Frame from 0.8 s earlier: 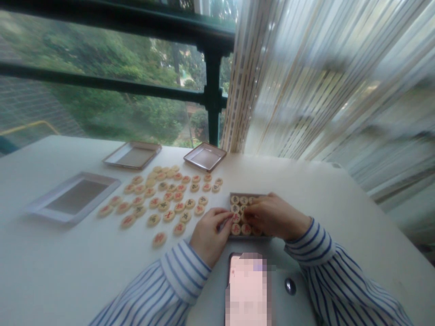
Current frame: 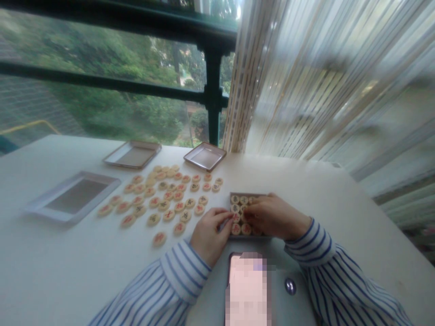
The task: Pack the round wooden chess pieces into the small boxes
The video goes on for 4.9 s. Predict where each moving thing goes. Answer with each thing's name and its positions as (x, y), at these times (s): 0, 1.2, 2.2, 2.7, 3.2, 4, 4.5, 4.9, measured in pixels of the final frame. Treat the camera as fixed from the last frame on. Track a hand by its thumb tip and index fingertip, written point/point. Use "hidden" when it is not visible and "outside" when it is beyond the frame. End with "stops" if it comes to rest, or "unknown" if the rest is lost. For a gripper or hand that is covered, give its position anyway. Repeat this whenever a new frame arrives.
round wooden chess piece: (199, 210) (199, 210) (199, 210) (199, 210) (202, 204) (219, 209) (238, 210) (249, 205)
left hand: (232, 221)/(236, 216) (232, 220)/(234, 215) (199, 210)/(199, 202) (199, 211)/(201, 202) (200, 209)/(203, 198) (218, 214)/(217, 199) (236, 220)/(239, 204) (249, 216)/(253, 200)
right hand: (249, 219)/(254, 223) (249, 218)/(252, 217) (227, 213)/(224, 208) (216, 211)/(214, 205) (218, 212)/(215, 205) (237, 212)/(233, 210) (250, 215)/(243, 213) (257, 212)/(250, 208)

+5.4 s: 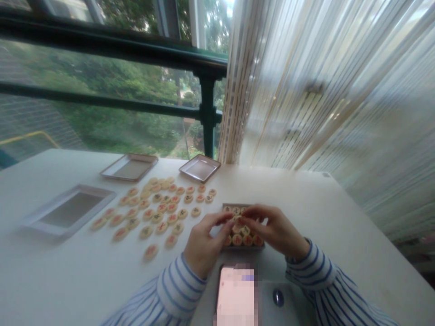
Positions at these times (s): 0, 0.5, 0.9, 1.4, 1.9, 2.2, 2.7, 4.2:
round wooden chess piece: (237, 219) (236, 221) (237, 221) (235, 221) (239, 221) (248, 223) stops
left hand: (231, 226)/(232, 216) (233, 225)/(236, 220) (235, 226)/(238, 221) (233, 224)/(236, 220) (233, 225)/(236, 221) (226, 220)/(226, 217) (222, 218)/(222, 218) (221, 218)/(222, 219)
right hand: (245, 222)/(241, 219) (241, 230)/(237, 222) (239, 228)/(240, 225) (242, 233)/(237, 225) (243, 233)/(239, 228) (250, 228)/(247, 225) (249, 229)/(250, 226) (249, 231)/(249, 230)

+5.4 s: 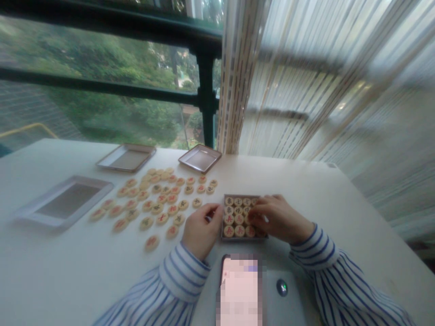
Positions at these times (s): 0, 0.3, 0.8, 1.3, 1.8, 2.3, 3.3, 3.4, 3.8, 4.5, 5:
left hand: (223, 209)/(224, 210) (223, 209)/(224, 210) (223, 209)/(224, 210) (223, 209)/(223, 210) (225, 214)/(226, 208) (226, 215)/(228, 209) (222, 214)/(223, 209) (220, 214)/(221, 209) (189, 197)/(191, 190) (191, 179)/(191, 175) (195, 179)/(192, 180)
right hand: (252, 222)/(251, 221) (258, 220)/(255, 215) (261, 221)/(259, 219) (262, 221)/(259, 216) (264, 210)/(261, 205) (264, 210)/(260, 207) (261, 207)/(257, 203) (258, 209)/(254, 205) (235, 199)/(232, 198) (206, 183)/(205, 184) (208, 183)/(206, 182)

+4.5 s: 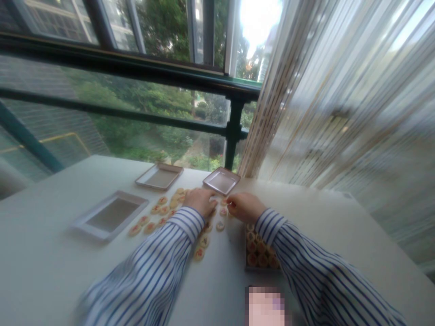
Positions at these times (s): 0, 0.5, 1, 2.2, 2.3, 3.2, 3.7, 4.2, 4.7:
round wooden chess piece: hidden hidden hidden (246, 218) (250, 221) (278, 245) stops
left hand: (216, 200)/(215, 196) (219, 201)/(215, 201) (217, 200)/(216, 199) (249, 220)/(250, 208) (253, 225)/(255, 213) (277, 252)/(279, 237) (277, 257)/(283, 247) (278, 258)/(280, 247) (277, 252)/(276, 249)
right hand: (231, 206)/(228, 206) (232, 206)/(229, 204) (233, 206)/(231, 204) (267, 224)/(261, 219) (271, 229)/(266, 224) (290, 250)/(283, 245) (285, 256)/(278, 250) (287, 256)/(280, 251) (288, 257)/(282, 249)

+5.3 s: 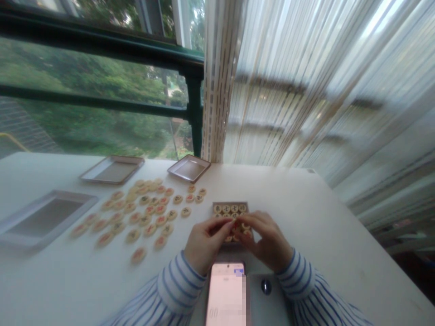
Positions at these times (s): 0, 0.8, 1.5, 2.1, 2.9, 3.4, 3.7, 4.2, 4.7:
round wooden chess piece: (237, 223) (244, 215) stops
left hand: (234, 226)/(236, 221) (215, 215)/(216, 211) (213, 217)/(214, 212) stops
right hand: (240, 236)/(237, 221) (245, 221)/(244, 214) (249, 216)/(246, 213) stops

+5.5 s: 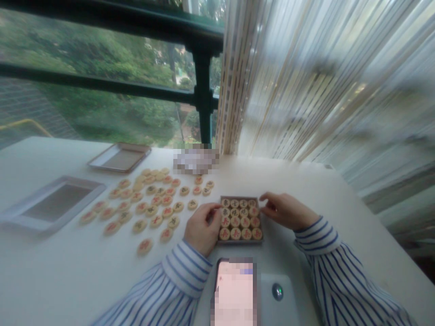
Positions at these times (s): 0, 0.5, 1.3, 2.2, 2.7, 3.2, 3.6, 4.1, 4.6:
round wooden chess piece: (167, 235) (167, 235) (167, 235) (167, 235) (167, 235) (166, 236) (167, 235) (170, 240) (186, 238)
left hand: (220, 212)/(221, 207) (220, 214)/(222, 206) (220, 214)/(222, 206) (208, 225)/(209, 219) (166, 243)/(166, 229) (166, 242)/(167, 230) (165, 241)/(167, 231) (170, 246)/(168, 232) (183, 244)/(182, 230)
right hand: (263, 210)/(259, 203) (260, 207)/(265, 215) (259, 206)/(263, 214) (246, 215)/(247, 218) (203, 236)/(204, 233) (187, 246)/(192, 242) (186, 249)/(191, 243) (194, 247)/(198, 241) (217, 238)/(214, 234)

